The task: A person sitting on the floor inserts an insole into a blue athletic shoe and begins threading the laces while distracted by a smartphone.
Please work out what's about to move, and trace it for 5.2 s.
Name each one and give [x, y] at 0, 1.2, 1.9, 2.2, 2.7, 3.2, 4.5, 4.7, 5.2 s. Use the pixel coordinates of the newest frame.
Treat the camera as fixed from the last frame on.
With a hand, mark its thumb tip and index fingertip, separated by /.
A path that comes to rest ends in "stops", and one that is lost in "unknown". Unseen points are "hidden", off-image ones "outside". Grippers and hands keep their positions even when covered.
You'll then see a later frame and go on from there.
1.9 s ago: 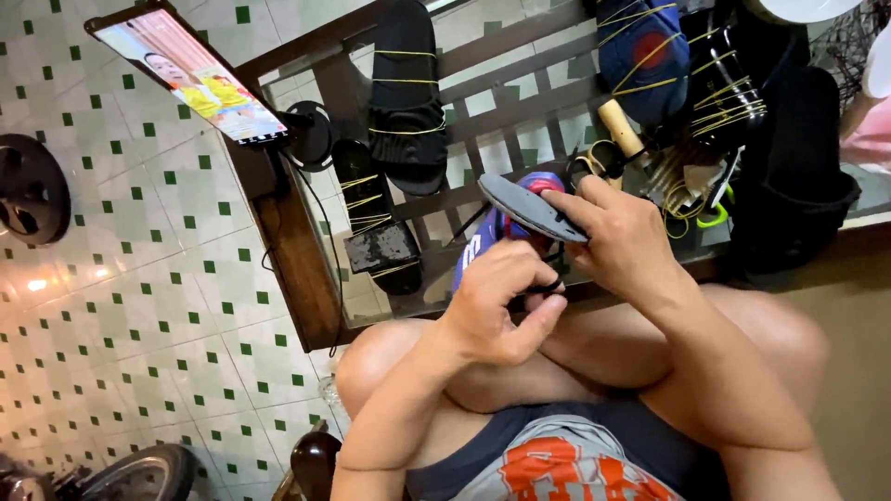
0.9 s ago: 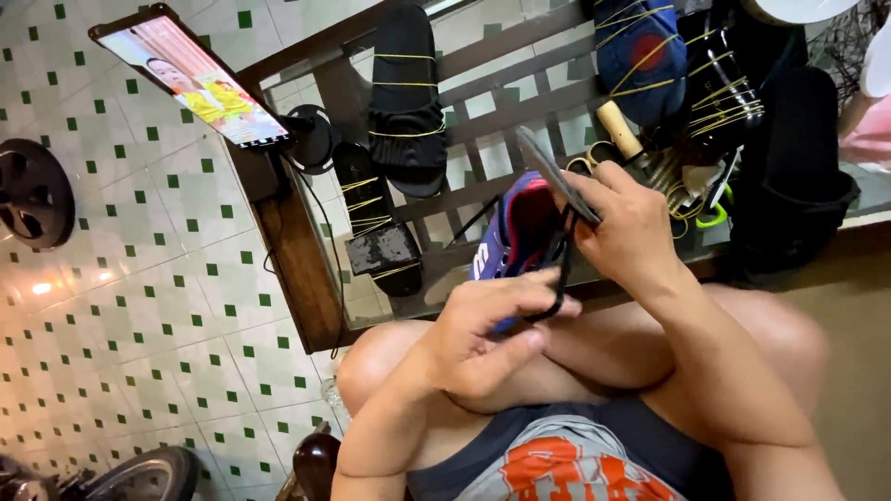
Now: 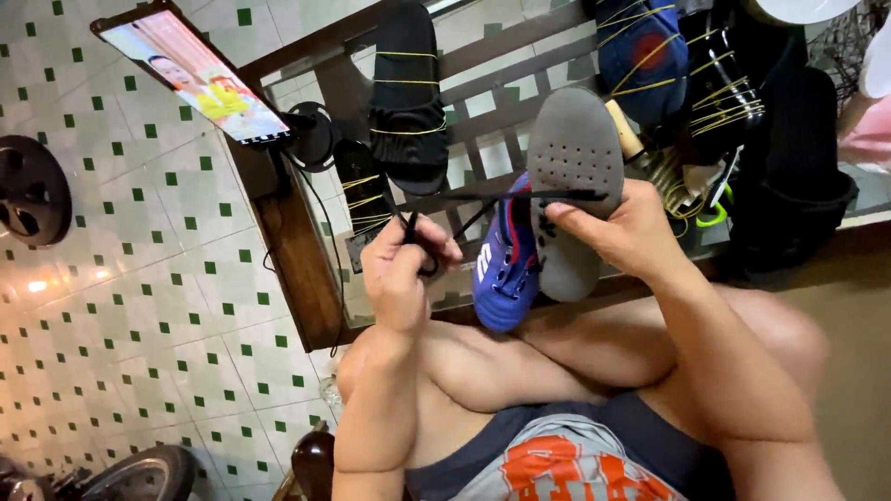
gray perforated insole: [574, 188] [542, 216] [538, 213] [534, 204] [522, 202] [581, 277] [520, 226] stops
black shoelace: [494, 196] [596, 236] [567, 244] [559, 250] [551, 236] [553, 228] [538, 270] stops
left hand: [428, 257]/[441, 241] [544, 223]/[545, 205] [541, 222]/[540, 229] [531, 220]/[527, 222] [521, 221]/[507, 202] [539, 287]/[563, 275] [519, 223]/[498, 197] [525, 226]/[506, 198] [526, 226]/[510, 202]
right hand: [555, 208]/[556, 189] [583, 193]/[590, 231] [568, 204]/[558, 225] [564, 208]/[554, 220] [554, 216]/[558, 210] [564, 227]/[562, 223] [561, 225]/[556, 186] [554, 239]/[564, 181] [539, 246]/[534, 234]

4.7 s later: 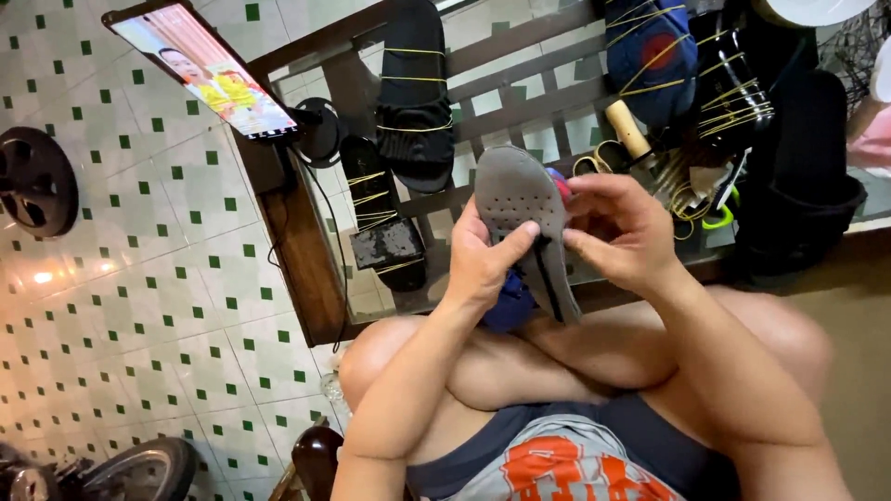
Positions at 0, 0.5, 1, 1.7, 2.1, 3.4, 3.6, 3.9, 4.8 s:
gray perforated insole: [529, 223] [526, 222] [532, 231] [548, 225] [542, 227] [542, 225] [543, 231] [583, 189] [590, 192]
black shoelace: [544, 271] [541, 272] [540, 260] [558, 258] [549, 260] [549, 249] [548, 260] [601, 198] [607, 192]
left hand: [533, 223]/[514, 194] [533, 223]/[518, 199] [532, 218]/[518, 197] [546, 226]/[529, 193] [543, 230]/[526, 191] [542, 223]/[524, 190] [546, 229]/[527, 194] [443, 186]/[408, 172] [301, 115]/[269, 109]
right hand: [561, 237]/[572, 178] [546, 244]/[542, 231] [556, 231]/[571, 192] [593, 226]/[574, 205] [579, 237]/[570, 201] [555, 212]/[554, 217] [568, 190]/[562, 186] [660, 144]/[651, 138] [647, 141]/[638, 138]

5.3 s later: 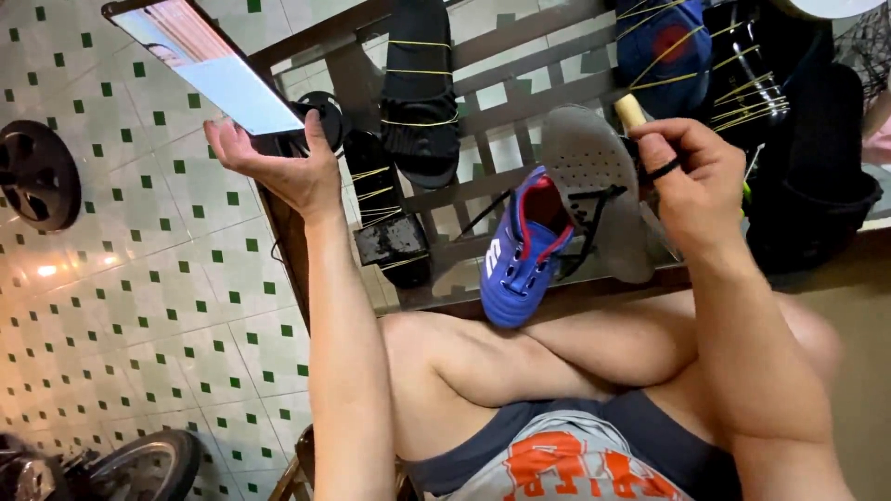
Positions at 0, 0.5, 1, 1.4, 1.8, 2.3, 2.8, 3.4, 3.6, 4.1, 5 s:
gray perforated insole: [599, 189] [598, 189] [600, 189] [600, 189] [600, 190] [600, 191] [601, 191] [600, 192] [602, 192] [594, 201] [537, 236]
black shoelace: [613, 192] [610, 192] [611, 192] [610, 192] [609, 193] [609, 194] [609, 193] [610, 196] [611, 196] [607, 210] [612, 242]
left hand: [314, 109]/[223, 126] [313, 110]/[218, 129] [316, 105]/[211, 128] [316, 106]/[213, 123] [315, 104]/[226, 108] [313, 104]/[214, 116] [315, 104]/[210, 122] [317, 105]/[211, 123] [317, 104]/[209, 124] [309, 122]/[207, 146] [553, 213]/[543, 160]
right hand: [645, 133]/[635, 134] [630, 144]/[627, 145] [624, 146]/[622, 149] [621, 148]/[619, 151] [620, 148]/[618, 154] [620, 149]/[618, 155] [619, 149]/[617, 154] [620, 155]/[618, 154] [613, 163]/[616, 155] [608, 174]/[606, 170] [625, 223]/[630, 217]

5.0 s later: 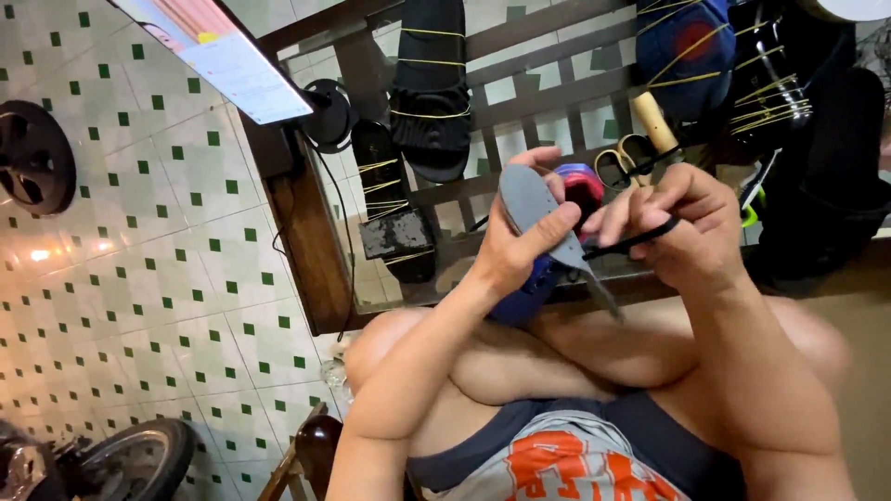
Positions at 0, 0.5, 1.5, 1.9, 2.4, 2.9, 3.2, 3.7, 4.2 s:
gray perforated insole: [551, 234] [599, 239] [570, 225] [575, 235] [544, 201] [549, 208] [552, 205] [557, 215] [551, 202]
black shoelace: [629, 242] [674, 215] [621, 239] [635, 224] [566, 207] [562, 217] [571, 228] [568, 232] [561, 240]
left hand: [570, 210]/[559, 156] [610, 255]/[600, 237] [569, 217]/[570, 186] [574, 244]/[585, 195] [546, 186]/[532, 167] [555, 187]/[537, 175] [572, 204]/[551, 173] [567, 201]/[548, 177] [584, 200]/[554, 194]
right hand: [644, 223]/[649, 217] [667, 170]/[670, 189] [607, 242]/[602, 237] [644, 176]/[648, 181] [562, 214]/[569, 198] [584, 210]/[579, 216] [578, 206]/[587, 207] [579, 230]/[577, 233] [573, 229]/[561, 234]

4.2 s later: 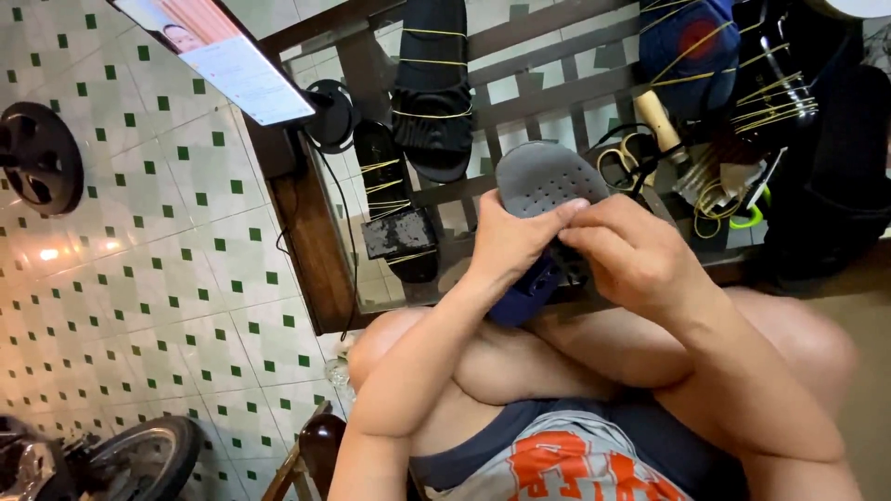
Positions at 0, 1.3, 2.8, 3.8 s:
gray perforated insole: [554, 202] [536, 197] [557, 209] [531, 197]
black shoelace: [564, 241] [568, 233] [543, 292] [550, 191]
left hand: [587, 200]/[557, 194] [569, 189]/[535, 194] [547, 176]/[521, 167] [302, 80]/[197, 73]
right hand: [576, 230]/[564, 235] [559, 283]/[541, 265] [535, 432]/[564, 418] [589, 203]/[574, 217]

